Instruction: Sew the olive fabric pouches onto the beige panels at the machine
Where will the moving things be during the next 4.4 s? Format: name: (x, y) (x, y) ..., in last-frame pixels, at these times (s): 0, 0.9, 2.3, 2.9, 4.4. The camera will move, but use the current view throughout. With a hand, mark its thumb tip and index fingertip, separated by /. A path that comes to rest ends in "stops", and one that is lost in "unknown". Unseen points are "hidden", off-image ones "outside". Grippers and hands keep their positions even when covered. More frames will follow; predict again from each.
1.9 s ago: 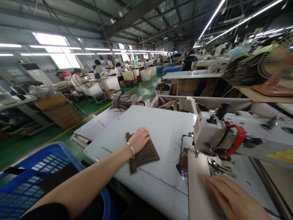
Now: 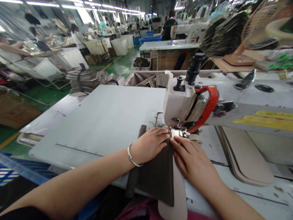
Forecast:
olive fabric pouch: (154, 171) (154, 168) (153, 134) (154, 121) (149, 112)
long beige panel: (179, 183) (177, 182) (173, 161) hidden hidden
left hand: (168, 145)/(172, 138) (167, 147)/(172, 137) (163, 167)/(171, 165) (167, 146)/(170, 146) (163, 129)/(168, 133)
right hand: (176, 153)/(171, 140) (176, 153)/(171, 140) (176, 152)/(171, 141) (177, 152)/(171, 139) (177, 147)/(172, 135)

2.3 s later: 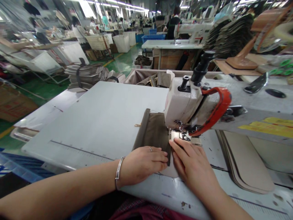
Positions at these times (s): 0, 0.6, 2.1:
olive fabric pouch: (152, 134) (154, 121) (151, 111)
left hand: (161, 170)/(170, 168) (167, 148)/(170, 148) (163, 130)/(169, 135)
right hand: (176, 155)/(170, 143) (177, 155)/(171, 141) (177, 150)/(172, 136)

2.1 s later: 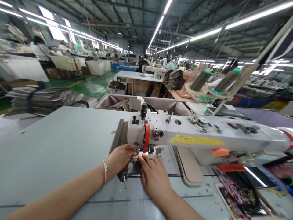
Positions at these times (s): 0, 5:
left hand: (132, 152)/(137, 155) outside

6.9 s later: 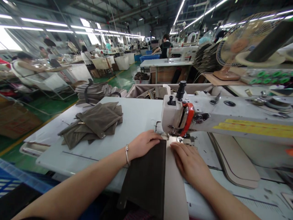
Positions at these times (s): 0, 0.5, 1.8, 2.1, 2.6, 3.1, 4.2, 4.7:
olive fabric pouch: (146, 177) (151, 175) (153, 176) (153, 175) (152, 174) (152, 158) (154, 139) (153, 130)
long beige panel: (174, 182) (177, 181) (177, 188) (176, 185) (174, 183) (175, 177) (170, 165) hidden
left hand: (159, 141)/(163, 141) (166, 141)/(165, 141) (167, 155)/(169, 147) (167, 155)/(169, 145) (165, 154)/(169, 144) (163, 199)/(170, 192) (165, 168)/(172, 164) (166, 153)/(169, 152)

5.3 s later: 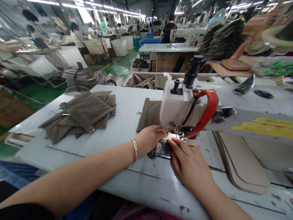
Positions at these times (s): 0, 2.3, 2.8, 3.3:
olive fabric pouch: (87, 111) (87, 111) (82, 108) (120, 149)
left hand: (165, 139)/(166, 139) (163, 151)/(169, 140) (109, 111)/(107, 110) (135, 179)/(136, 173)

